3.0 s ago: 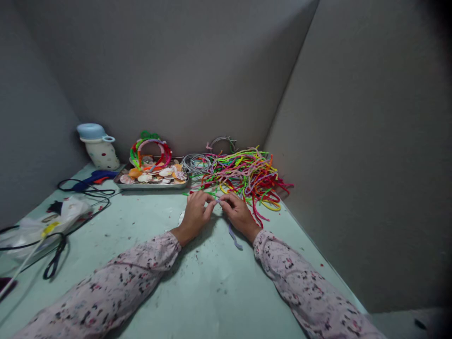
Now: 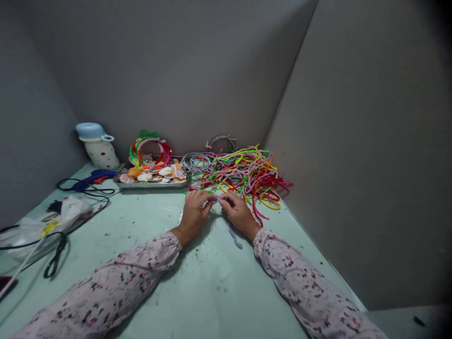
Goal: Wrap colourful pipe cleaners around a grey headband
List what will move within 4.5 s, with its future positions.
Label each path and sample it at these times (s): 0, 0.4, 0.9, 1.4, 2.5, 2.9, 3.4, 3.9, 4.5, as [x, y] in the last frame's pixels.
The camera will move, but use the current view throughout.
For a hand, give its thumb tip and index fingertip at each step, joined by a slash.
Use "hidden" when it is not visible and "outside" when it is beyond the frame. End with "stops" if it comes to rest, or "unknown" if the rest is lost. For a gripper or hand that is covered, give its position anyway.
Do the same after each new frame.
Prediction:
thin pale grey headband: [220, 198] [219, 197] [220, 194] [218, 198] [205, 193] stops
lavender pipe cleaner: [215, 200] [214, 199] [210, 194] [211, 195] [213, 193] [213, 193] [215, 193] [215, 193] [218, 191]
left hand: [215, 201]/[216, 199] [216, 201]/[217, 199] [218, 204]/[220, 204] [216, 202]/[216, 206] [215, 201]/[212, 209] stops

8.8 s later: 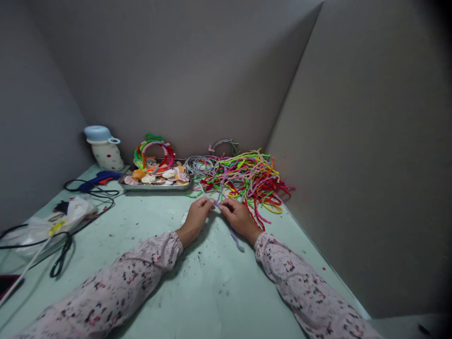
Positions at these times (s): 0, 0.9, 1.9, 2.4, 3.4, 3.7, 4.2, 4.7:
thin pale grey headband: [206, 194] [208, 196] [218, 204] stops
lavender pipe cleaner: [221, 192] [220, 189] [217, 188] [215, 194] [213, 197] [211, 199] [210, 202] [209, 220]
left hand: [215, 200]/[213, 209] [214, 200]/[213, 207] [215, 204]/[218, 202] stops

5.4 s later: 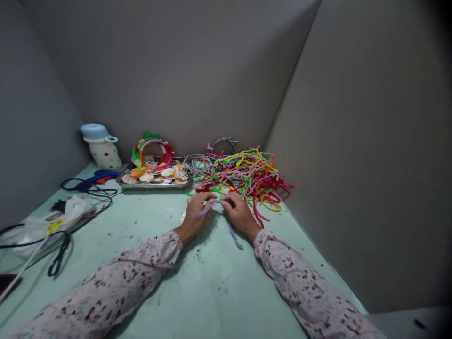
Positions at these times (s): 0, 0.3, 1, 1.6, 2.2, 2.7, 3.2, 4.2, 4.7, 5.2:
lavender pipe cleaner: [206, 210] [205, 216] [208, 223] [208, 225] [210, 224] [211, 223] [211, 223] [215, 209] stops

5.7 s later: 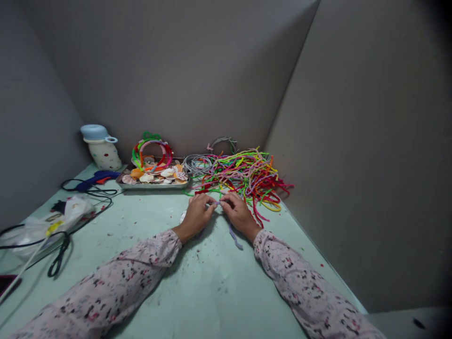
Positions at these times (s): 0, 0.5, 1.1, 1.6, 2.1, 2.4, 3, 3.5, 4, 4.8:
thin pale grey headband: [218, 198] [218, 196] [224, 186] [230, 184] [231, 185] [231, 183] [229, 184] [227, 184] stops
right hand: [223, 202]/[220, 203] [222, 203]/[220, 203] [225, 198]/[226, 206] [225, 200]/[224, 203] [223, 202]/[223, 203] [223, 202]/[223, 203] [224, 201]/[224, 205] [229, 194]/[227, 202] stops

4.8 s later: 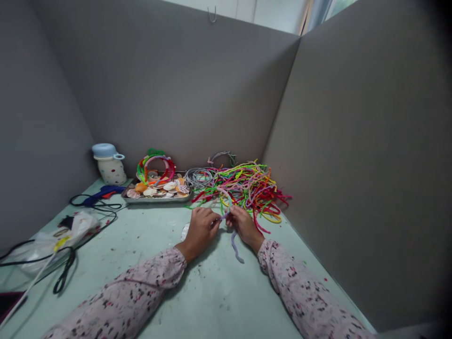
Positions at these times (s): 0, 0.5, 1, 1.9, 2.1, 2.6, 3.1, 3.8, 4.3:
thin pale grey headband: [227, 195] [224, 195] [219, 206] [218, 209] [218, 209] [214, 205] stops
lavender pipe cleaner: [224, 217] [222, 215] [218, 216] stops
left hand: [220, 222]/[222, 221] [220, 220]/[220, 220] [218, 219]/[219, 217] [218, 217]/[220, 216] [218, 217]/[220, 216] [215, 214]/[215, 213] [218, 215]/[218, 219] [216, 213]/[215, 213] [215, 215]/[216, 210]
right hand: [230, 209]/[228, 215] [228, 213]/[225, 208] [222, 216]/[219, 215] [223, 216]/[221, 215] [223, 216]/[221, 215] [227, 210]/[225, 209] [224, 215]/[221, 214] stops

